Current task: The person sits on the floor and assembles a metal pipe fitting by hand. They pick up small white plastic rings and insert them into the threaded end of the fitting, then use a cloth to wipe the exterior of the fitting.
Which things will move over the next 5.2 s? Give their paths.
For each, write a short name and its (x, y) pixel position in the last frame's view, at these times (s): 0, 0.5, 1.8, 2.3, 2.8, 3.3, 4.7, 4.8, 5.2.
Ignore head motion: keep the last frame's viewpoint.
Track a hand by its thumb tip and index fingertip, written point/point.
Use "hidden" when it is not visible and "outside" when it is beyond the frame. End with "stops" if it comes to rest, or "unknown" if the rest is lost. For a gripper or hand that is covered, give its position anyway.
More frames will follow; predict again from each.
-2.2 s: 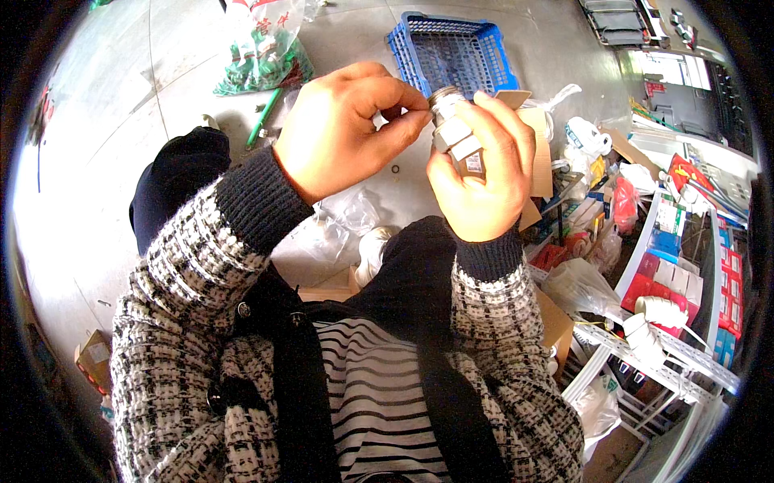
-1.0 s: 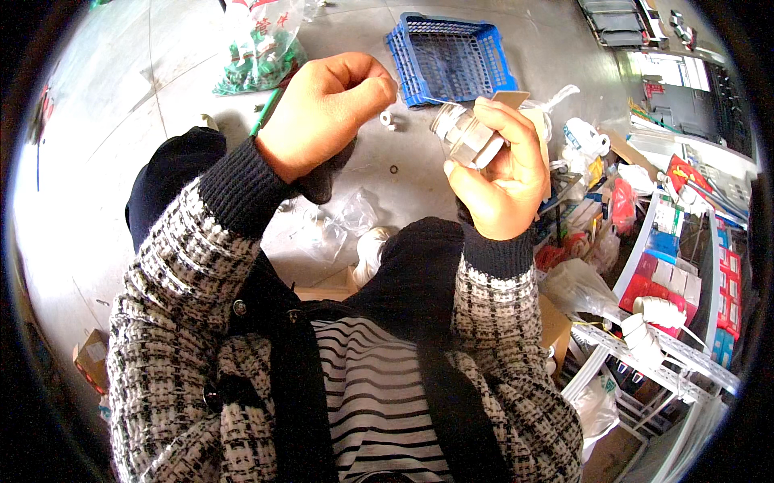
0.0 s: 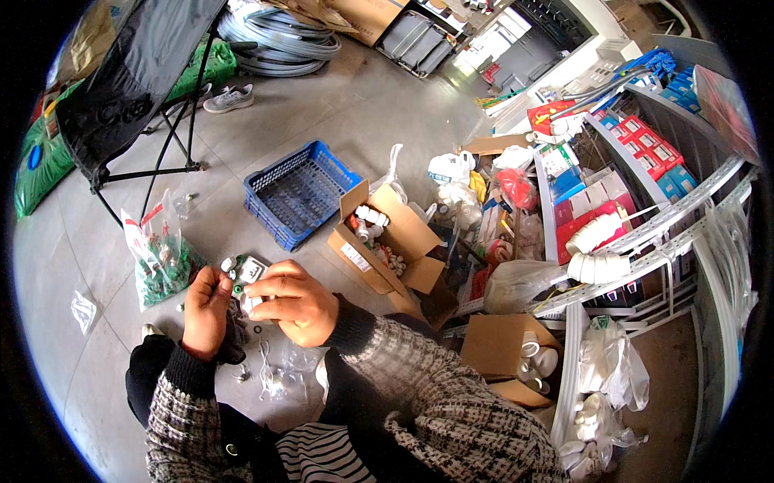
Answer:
metal threaded pipe fitting: (250, 298) (293, 263) (282, 265) (274, 278) (280, 275) (281, 279) stops
dark gray cloth: (232, 337) (232, 364) (227, 324) (242, 352) hidden hidden hidden hidden (239, 355)
left hand: (229, 283)/(226, 287) (246, 302)/(243, 303) (215, 263)/(224, 263) (269, 297)/(262, 290) (263, 296)/(258, 290) (264, 301)/(255, 298) (266, 297)/(264, 275) (265, 297)/(264, 276) (264, 297)/(269, 280)
right hand: (275, 311)/(259, 312) (290, 291)/(300, 240) (284, 290)/(290, 241) (278, 301)/(273, 246) (278, 300)/(278, 248) (281, 303)/(274, 254) stops

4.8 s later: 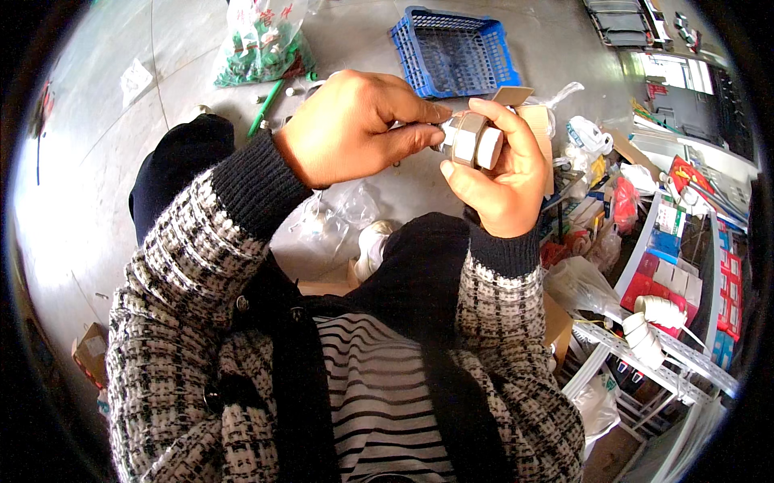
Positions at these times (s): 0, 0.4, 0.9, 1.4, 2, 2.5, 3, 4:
metal threaded pipe fitting: (472, 139) (475, 140) (483, 130) (483, 120) (482, 120) (482, 120) (489, 118) (494, 120)
dark gray cloth: hidden (332, 193) (354, 187) (319, 93) (316, 95) (311, 96) (331, 95) hidden
left hand: (427, 139)/(441, 113) (425, 138)/(441, 122) (421, 108)/(428, 98) (433, 124)/(434, 115) (433, 110)/(429, 108) (438, 112)/(433, 102) (437, 134)/(453, 111) (449, 139)/(461, 115)
right hand: (449, 164)/(472, 105) (452, 165)/(476, 103) (463, 154)/(497, 99) (457, 153)/(513, 98) (438, 154)/(517, 102) (441, 152)/(514, 99) (445, 154)/(528, 103) (449, 153)/(531, 109)

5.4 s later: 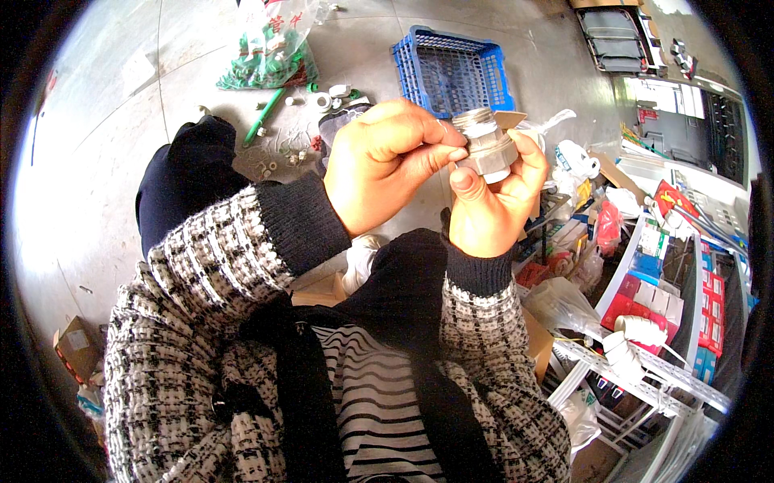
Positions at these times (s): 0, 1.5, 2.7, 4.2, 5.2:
dark gray cloth: (339, 126) (333, 107) (356, 215) stops
left hand: (451, 157)/(453, 147) (432, 143)/(433, 133) (442, 167)/(448, 150) (449, 163)/(448, 148) (447, 157)/(441, 154)
right hand: (455, 180)/(521, 133) (432, 177)/(501, 135) (455, 187)/(495, 117) (462, 177)/(507, 134) (470, 178)/(489, 145)

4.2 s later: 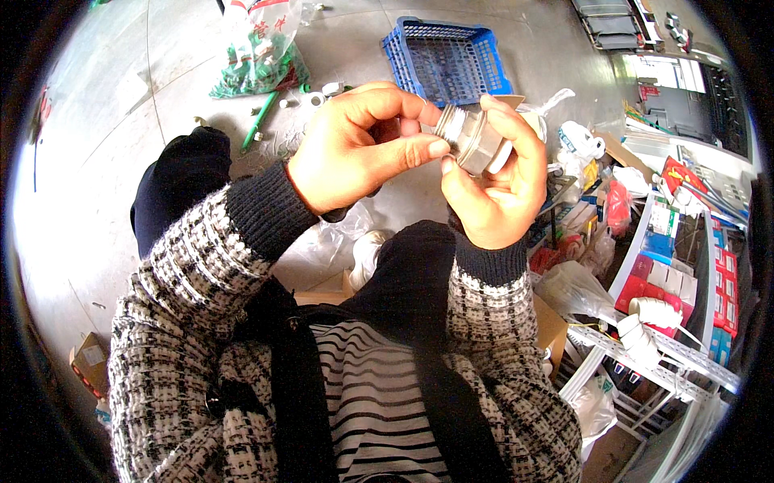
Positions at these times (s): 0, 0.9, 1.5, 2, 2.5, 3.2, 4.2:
metal threaded pipe fitting: (473, 140) (468, 142) (465, 146) (470, 147) (471, 153) (468, 166) (469, 159)
dark gray cloth: (336, 214) (340, 211) (338, 213) (333, 216) (306, 84) (326, 79) hidden
left hand: (434, 150)/(432, 135) (431, 143)/(426, 141) (431, 151)/(423, 146) (427, 151)/(430, 136) (422, 160)/(442, 120) (411, 178)/(434, 161) (430, 174)/(425, 149)
right hand: (451, 163)/(493, 114) (460, 164)/(474, 127) (456, 167)/(469, 135) (459, 168)/(473, 139) (456, 161)/(463, 159) (451, 178)/(464, 184) (461, 177)/(475, 163)

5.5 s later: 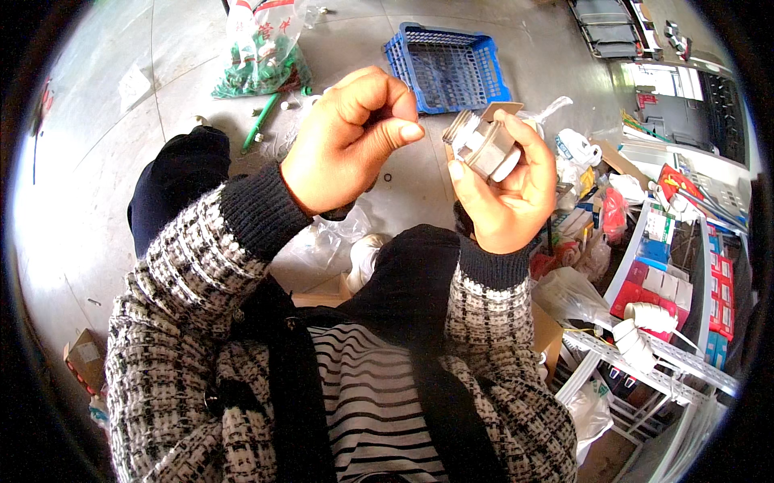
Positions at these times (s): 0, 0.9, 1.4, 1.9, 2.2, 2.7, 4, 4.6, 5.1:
metal threaded pipe fitting: (483, 146) (509, 137) (493, 135) (473, 135) (468, 136) (464, 145) (463, 144) (457, 137) (451, 143)
dark gray cloth: (339, 210) (346, 171) (331, 195) (304, 109) (306, 103) (314, 101) hidden (336, 207) (352, 192)
left hand: (420, 134)/(401, 125) (394, 84)/(381, 83) (408, 117)/(412, 96) (420, 133)/(426, 122) (417, 133)/(417, 122) (406, 143)/(410, 128) (433, 159)/(442, 145) (430, 150)/(427, 134) (415, 101)/(413, 108)
right hand: (453, 168)/(506, 117) (547, 141)/(523, 124) (502, 150)/(515, 120) (434, 164)/(508, 118) (427, 162)/(500, 121) (423, 169)/(488, 131) (521, 127)/(436, 126) (466, 155)/(469, 105) (466, 147)/(462, 113)

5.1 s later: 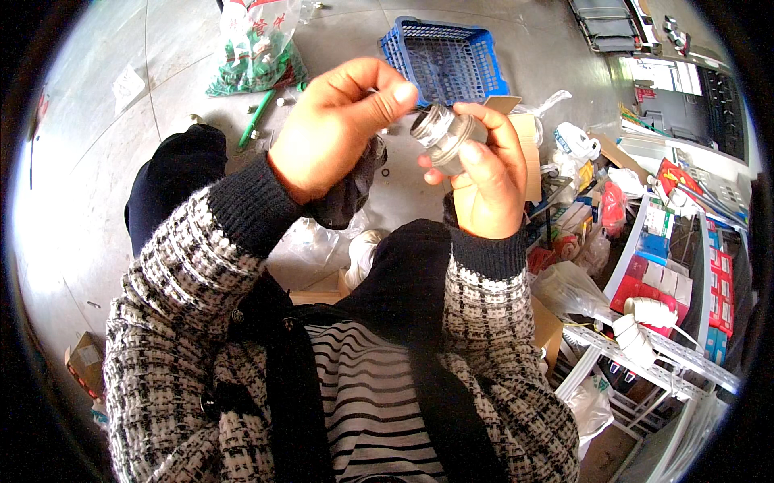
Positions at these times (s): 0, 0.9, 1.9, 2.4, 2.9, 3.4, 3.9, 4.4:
metal threaded pipe fitting: (449, 138) (446, 151) (450, 214) (446, 194) (429, 232) (377, 237) (423, 220) (436, 228)
dark gray cloth: (348, 190) (319, 195) (357, 268) (275, 265) (323, 237) (333, 226) (362, 239) (394, 267)
left hand: (412, 95)/(410, 102) (413, 115)/(407, 108) (381, 168)/(367, 170) (288, 184)/(281, 177) (336, 98)/(340, 111) (349, 100)/(352, 108) (356, 132)/(334, 125) (366, 245)/(407, 244)
right hand: (465, 142)/(461, 107) (485, 138)/(448, 121) (421, 246)/(451, 174) (449, 210)/(472, 145) (468, 252)/(416, 156) (402, 248)/(362, 202) (447, 220)/(407, 184) (453, 222)/(423, 216)

